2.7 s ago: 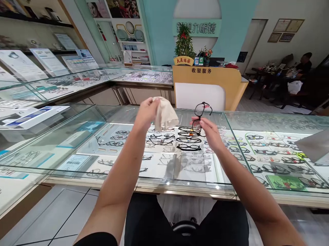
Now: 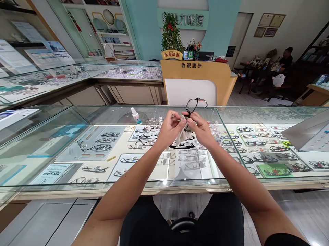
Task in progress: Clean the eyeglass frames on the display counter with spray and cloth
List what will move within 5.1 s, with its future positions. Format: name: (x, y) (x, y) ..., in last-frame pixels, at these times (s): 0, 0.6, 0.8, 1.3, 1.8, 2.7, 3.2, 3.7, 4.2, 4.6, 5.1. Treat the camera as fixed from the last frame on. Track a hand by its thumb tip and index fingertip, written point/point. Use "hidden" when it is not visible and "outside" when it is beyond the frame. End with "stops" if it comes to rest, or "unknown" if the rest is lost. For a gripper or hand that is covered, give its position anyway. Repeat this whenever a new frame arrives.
beige cleaning cloth: (182, 130) (181, 129) (182, 129) (186, 130) (186, 135) (189, 134) (187, 130) (187, 130) (187, 134) (187, 131) (186, 134)
left hand: (189, 119)/(179, 119) (190, 124)/(189, 124) (191, 126)/(185, 130) (194, 131)/(189, 127) (189, 120)/(186, 127) (188, 120)/(185, 128) (195, 127)/(191, 124) (196, 129)/(191, 123) (194, 125)/(189, 125) (191, 122)/(190, 126) (191, 122)/(189, 124)
right hand: (188, 119)/(187, 127) (189, 118)/(186, 128) (190, 117)/(183, 126) (189, 118)/(179, 119) (189, 118)/(184, 131) (190, 118)/(181, 122) (191, 116)/(184, 122) (191, 116)/(184, 122) (188, 118)/(181, 126) (191, 115)/(183, 120) (189, 118)/(181, 123)

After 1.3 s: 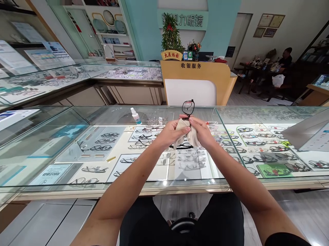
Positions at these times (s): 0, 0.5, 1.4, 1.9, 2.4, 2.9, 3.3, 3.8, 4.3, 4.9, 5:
black eyeglasses with red tag: (188, 115) (188, 116) (190, 116) (191, 115) (191, 115) (189, 116) (190, 115) (190, 117) (191, 116) (183, 123) (183, 123)
beige cleaning cloth: (186, 131) (186, 135) (189, 134) (186, 130) (187, 130) (186, 134) (186, 131) (185, 134) (184, 133) (176, 126) (175, 126)
left hand: (193, 131)/(189, 127) (189, 120)/(186, 127) (188, 120)/(184, 128) (195, 127)/(191, 125) (195, 129)/(191, 123) (193, 125)/(189, 125) (191, 123)/(190, 126) (191, 122)/(188, 124) (184, 117)/(184, 126) (175, 111)/(177, 121) (177, 113)/(178, 123)
right hand: (188, 118)/(179, 120) (188, 118)/(184, 131) (189, 118)/(181, 122) (190, 116)/(183, 122) (191, 116)/(183, 122) (188, 118)/(181, 126) (190, 116)/(182, 120) (189, 118)/(180, 123) (191, 116)/(183, 119) (183, 125)/(176, 129) (183, 125)/(176, 130)

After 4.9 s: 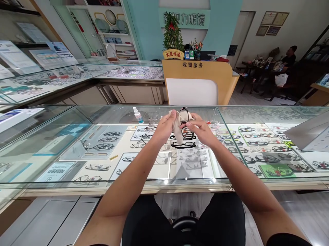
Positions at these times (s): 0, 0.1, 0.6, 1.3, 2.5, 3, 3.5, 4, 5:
black eyeglasses with red tag: (186, 122) (185, 122) (184, 123) (184, 124) (182, 125) (193, 115) (194, 122) (194, 122) (183, 63)
beige cleaning cloth: (178, 125) (178, 125) (180, 120) (181, 118) (178, 127) (171, 128) (173, 122) (173, 122) (148, 78)
left hand: (178, 110)/(179, 120) (180, 112)/(180, 122) (188, 124)/(182, 123) (187, 122)/(183, 118) (182, 112)/(179, 122) (170, 106)/(172, 112) (191, 126)/(183, 107) (191, 127)/(183, 110) (177, 76)/(156, 58)
right hand: (185, 124)/(179, 128) (185, 124)/(179, 129) (185, 125)/(180, 133) (186, 124)/(180, 133) (181, 127)/(176, 136) (196, 114)/(186, 121) (194, 119)/(192, 132) (198, 114)/(195, 125) (197, 77)/(207, 60)

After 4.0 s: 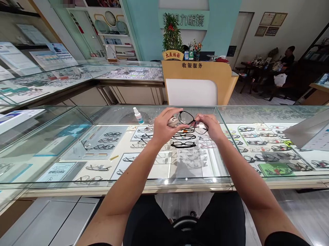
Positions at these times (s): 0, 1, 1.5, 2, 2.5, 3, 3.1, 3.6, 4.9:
black eyeglasses with red tag: (194, 122) (182, 65) (183, 65) (184, 65) (183, 66) (181, 67) (181, 67) (180, 69) (183, 62)
beige cleaning cloth: (173, 122) (149, 79) (150, 79) (149, 80) (150, 80) (149, 80) (149, 80) (149, 81) (153, 82)
left hand: (190, 127)/(182, 111) (177, 77)/(156, 60) (175, 76)/(162, 60) (175, 76)/(160, 65) (176, 81)/(163, 66) (177, 77)/(160, 68) (177, 77)/(159, 68) (179, 80)/(157, 67) (176, 78)/(155, 50)
right hand: (197, 114)/(195, 125) (196, 78)/(205, 61) (197, 79)/(205, 67) (197, 77)/(204, 64) (199, 77)/(201, 64) (197, 79)/(198, 70) (196, 80)/(197, 69) (195, 82)/(194, 73) (195, 78)/(204, 57)

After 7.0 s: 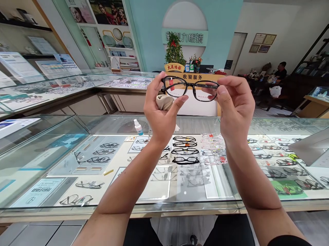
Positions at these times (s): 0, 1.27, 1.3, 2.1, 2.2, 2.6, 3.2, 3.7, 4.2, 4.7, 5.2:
black eyeglasses with red tag: (191, 88) (196, 100) (196, 100) (197, 93) (196, 93) (192, 94) (195, 100) (192, 118) (188, 133) stops
beige cleaning cloth: (164, 103) (169, 103) (170, 103) (172, 105) (176, 106) (172, 104) (173, 106) (184, 114) (166, 126) (165, 127) (160, 141)
left hand: (188, 98)/(165, 72) (196, 109)/(183, 77) (196, 110)/(183, 78) (196, 97)/(187, 103) (199, 99)/(191, 104) (193, 99)/(187, 102) (195, 103)/(187, 106) (189, 118)/(187, 118) (185, 133)/(184, 131) (184, 132)/(184, 129) (157, 146)/(158, 146)
right hand: (223, 88)/(214, 76) (199, 100)/(198, 105) (198, 101)/(197, 106) (198, 97)/(196, 99) (196, 99)/(193, 99) (193, 99)/(191, 100) (192, 104)/(196, 110) (216, 116)/(231, 129) (215, 120)/(227, 131) (214, 122)/(226, 132) (213, 123)/(225, 134)

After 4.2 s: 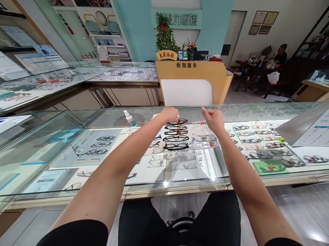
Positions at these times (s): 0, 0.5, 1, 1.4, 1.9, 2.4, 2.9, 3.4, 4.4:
beige cleaning cloth: (156, 117) (155, 117) (150, 130) (147, 143) (135, 141) (163, 137) (162, 138) stops
thin dark-rimmed eyeglasses: (154, 145) (154, 145) (154, 145) (150, 145) (156, 132) (173, 125) stops
left hand: (176, 122)/(176, 121) (174, 122)/(175, 119) (147, 136)/(149, 136) (142, 147)/(141, 148) (158, 132)/(156, 132) (176, 125)/(172, 128) (176, 129)/(171, 130) (177, 129)/(171, 130) (174, 125)/(173, 128)
right hand: (202, 107)/(214, 117) (200, 109)/(212, 119) (200, 111)/(211, 120) (196, 112)/(209, 122) (182, 118)/(193, 126) (174, 126)/(177, 125) (174, 131)/(179, 130) (174, 131)/(180, 130) (193, 114)/(196, 112)

